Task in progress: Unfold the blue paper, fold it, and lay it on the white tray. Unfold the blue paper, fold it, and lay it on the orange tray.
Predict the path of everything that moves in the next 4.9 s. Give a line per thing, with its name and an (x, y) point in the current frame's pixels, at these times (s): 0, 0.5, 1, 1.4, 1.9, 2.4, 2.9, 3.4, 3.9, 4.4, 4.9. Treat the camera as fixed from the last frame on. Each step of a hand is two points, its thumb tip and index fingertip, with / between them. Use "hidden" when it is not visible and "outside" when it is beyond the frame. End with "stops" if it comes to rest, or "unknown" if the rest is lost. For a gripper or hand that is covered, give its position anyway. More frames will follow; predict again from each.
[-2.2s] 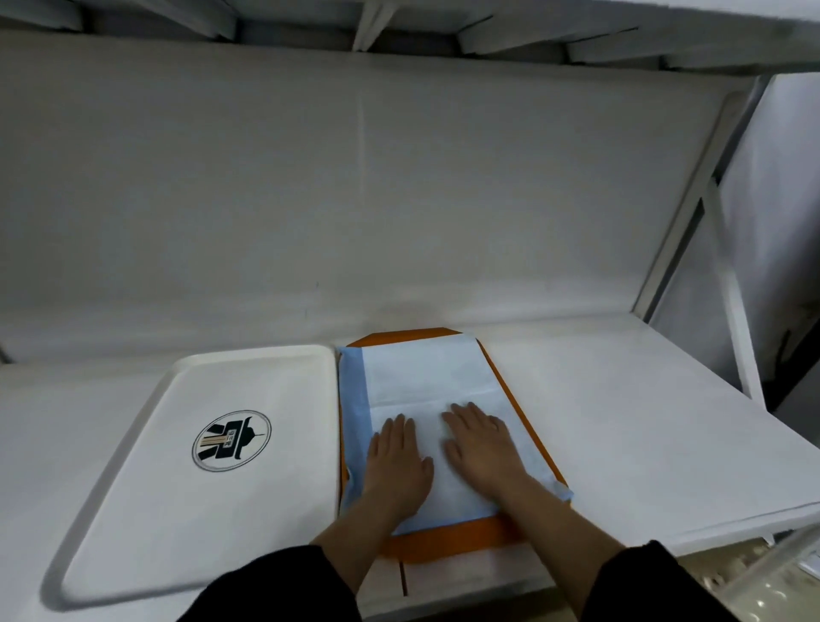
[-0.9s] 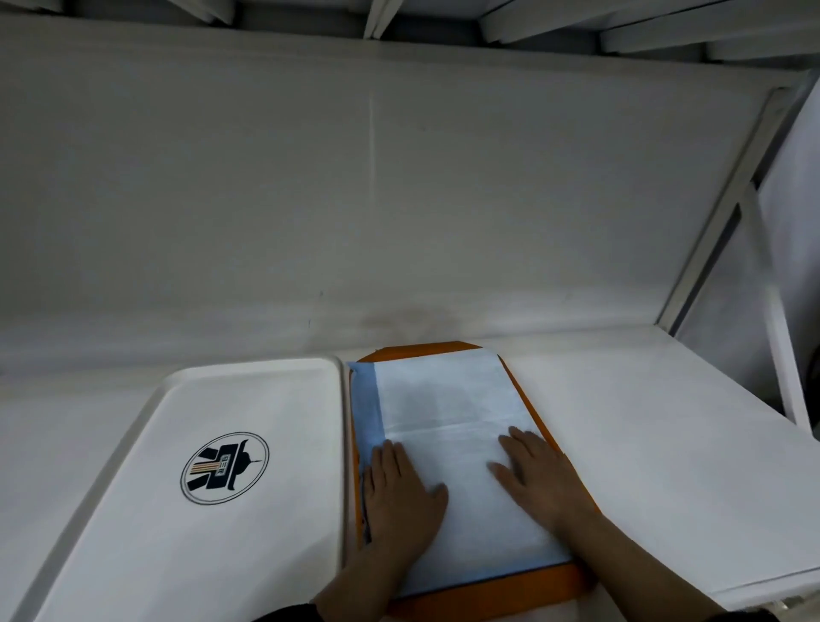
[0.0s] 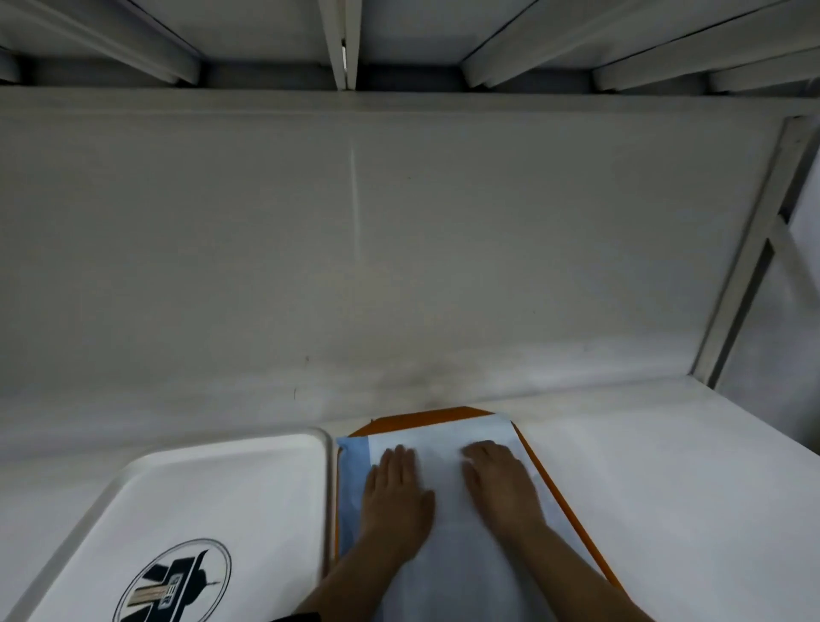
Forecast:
left hand: (430, 479)/(406, 439) (440, 487)/(415, 453) (403, 478)/(374, 440) (419, 615)/(411, 618) outside outside unknown
right hand: (449, 475)/(459, 459) (435, 470)/(441, 430) (477, 461)/(483, 429) (502, 555)/(497, 503) outside outside unknown

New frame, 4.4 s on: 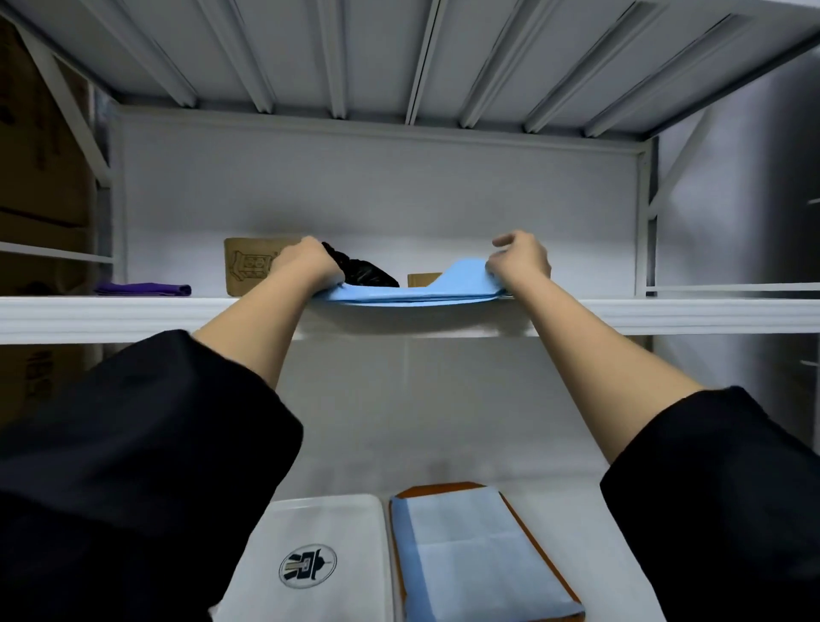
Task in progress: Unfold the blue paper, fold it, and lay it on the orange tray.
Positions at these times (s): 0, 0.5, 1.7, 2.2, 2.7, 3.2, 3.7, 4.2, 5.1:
blue and white paper pad: (413, 292) (411, 309) (350, 546) (338, 569) (329, 574) (320, 568) (362, 548) (386, 536) (399, 561)
left hand: (335, 279)/(317, 270) (310, 321)/(296, 284) (276, 554)/(276, 537) (269, 564)/(277, 555) (274, 579)/(254, 585) (311, 515)/(304, 523) (391, 438)/(383, 417) (454, 471)/(447, 481) (474, 571)/(460, 545)
right hand: (500, 260)/(495, 242) (516, 314)/(539, 292) (423, 523)/(415, 513) (397, 553)/(399, 533) (384, 562)/(394, 537) (328, 577)/(346, 526) (392, 482)/(395, 478) (455, 473)/(457, 465) (530, 536)/(538, 519)

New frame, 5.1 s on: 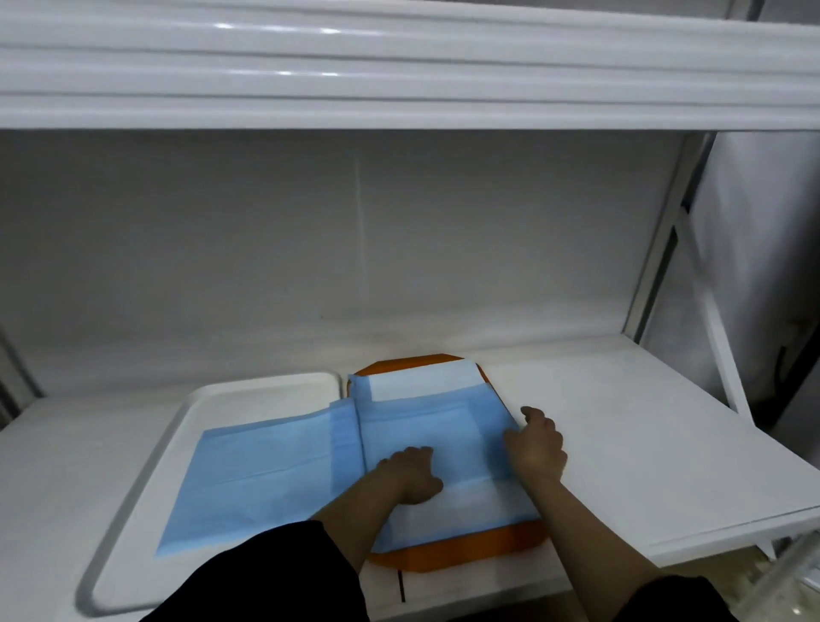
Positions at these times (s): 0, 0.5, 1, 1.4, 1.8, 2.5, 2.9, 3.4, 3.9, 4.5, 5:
blue and white paper pad: (352, 459) (340, 458) (329, 459) (328, 463) (264, 482) (251, 465) (260, 462) (229, 482) (267, 465) (261, 465) (265, 455)
left hand: (441, 476)/(426, 440) (312, 454)/(313, 427) (308, 490)/(302, 463) (335, 480)/(302, 426) (171, 390)/(189, 372) outside (25, 504)/outside (163, 476)/(122, 460) (281, 541)/(292, 468) (257, 514)/(284, 466) (271, 492)/(281, 457)
right hand: (513, 432)/(525, 410) (344, 457)/(363, 429) (342, 472)/(353, 448) (327, 404)/(336, 408) (200, 335)/(203, 344) (194, 547)/(213, 483) (199, 531)/(218, 480) (260, 496)/(277, 456) (382, 503)/(366, 459) (405, 476)/(393, 447) (453, 420)/(435, 404)

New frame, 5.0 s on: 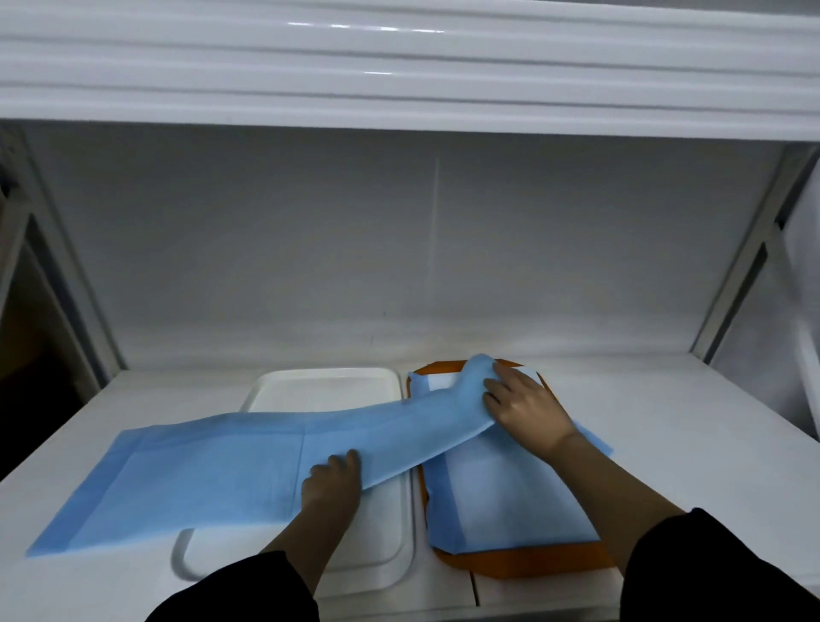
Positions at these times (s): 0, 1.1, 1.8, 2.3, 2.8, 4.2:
blue and white paper pad: (340, 444) (392, 430) (397, 447) (402, 452) (396, 453) (413, 459)
left hand: (344, 481)/(351, 447) (404, 454)/(400, 422) (400, 495)/(422, 452) (377, 436)/(373, 397) (388, 501)/(397, 423) (393, 411)/(393, 384)
right hand: (527, 427)/(509, 409) (601, 424)/(601, 367) (568, 441)/(563, 421) (431, 419)/(439, 401) (400, 410)/(413, 386) (441, 404)/(450, 404)

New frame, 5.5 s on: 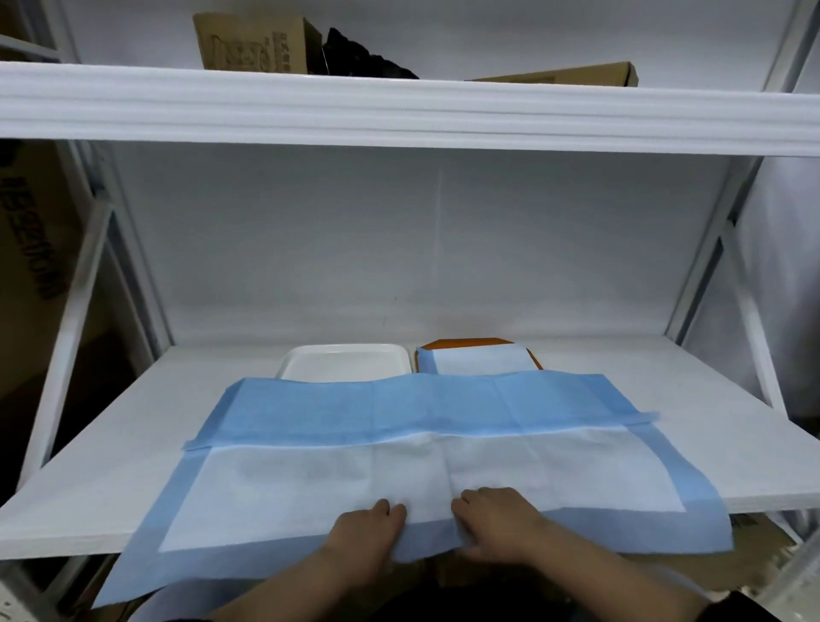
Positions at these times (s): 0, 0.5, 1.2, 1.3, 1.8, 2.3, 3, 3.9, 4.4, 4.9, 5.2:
blue and white paper pad: (423, 462) (421, 453) (415, 447) (417, 444) (417, 425) (405, 382) (400, 387) (412, 411) (423, 430) (422, 439) (422, 439)
left hand: (399, 552)/(397, 511) (383, 423)/(384, 401) (367, 428)/(366, 422) (373, 427)/(368, 409) (354, 365)/(355, 363) (350, 303)/(353, 301) (379, 377)/(368, 347) (398, 437)/(391, 408) (426, 526)/(423, 455) (418, 594)/(417, 492) (417, 574)/(420, 490)
right hand: (452, 537)/(460, 510) (450, 412)/(453, 416) (453, 425)/(455, 422) (453, 414)/(458, 413) (462, 344)/(462, 345) (451, 294)/(447, 299) (415, 370)/(424, 349) (414, 447)/(425, 420) (423, 506)/(430, 456) (442, 576)/(425, 498) (465, 611)/(440, 527)

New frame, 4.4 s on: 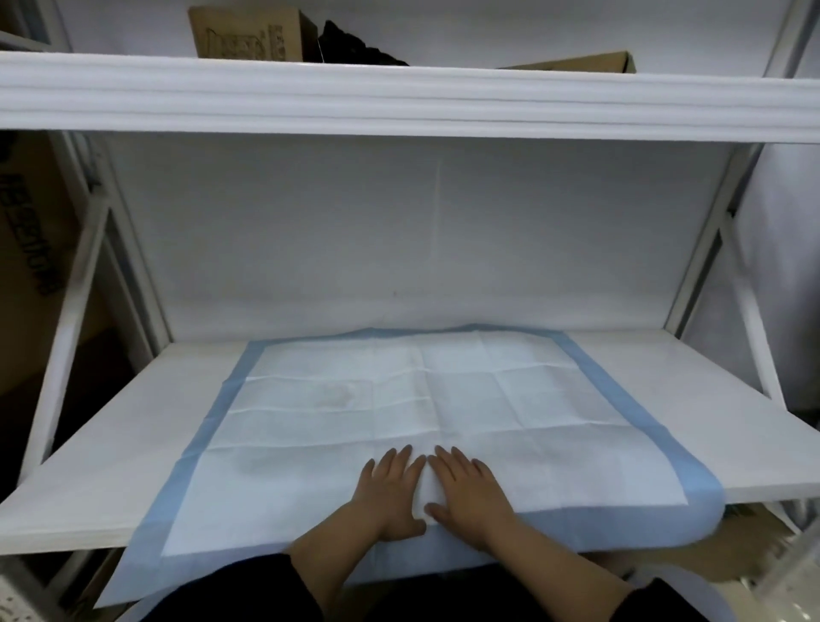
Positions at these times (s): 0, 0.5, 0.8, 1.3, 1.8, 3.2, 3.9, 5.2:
blue and white paper pad: (423, 423) (421, 432) (421, 432) (421, 419) (415, 406) (458, 397) (433, 377) (422, 366)
left hand: (425, 518)/(422, 448) (419, 586)/(417, 485) (417, 566)/(420, 483) (416, 472)/(420, 445) (440, 377)/(421, 353) (409, 316)/(420, 307) (339, 260)/(340, 264) (345, 227)/(333, 238)
right hand: (423, 499)/(429, 449) (442, 568)/(424, 491) (465, 603)/(439, 519) (464, 486)/(450, 458) (476, 332)/(462, 327) (493, 242)/(483, 246) (513, 207)/(502, 209) (524, 207)/(525, 197)

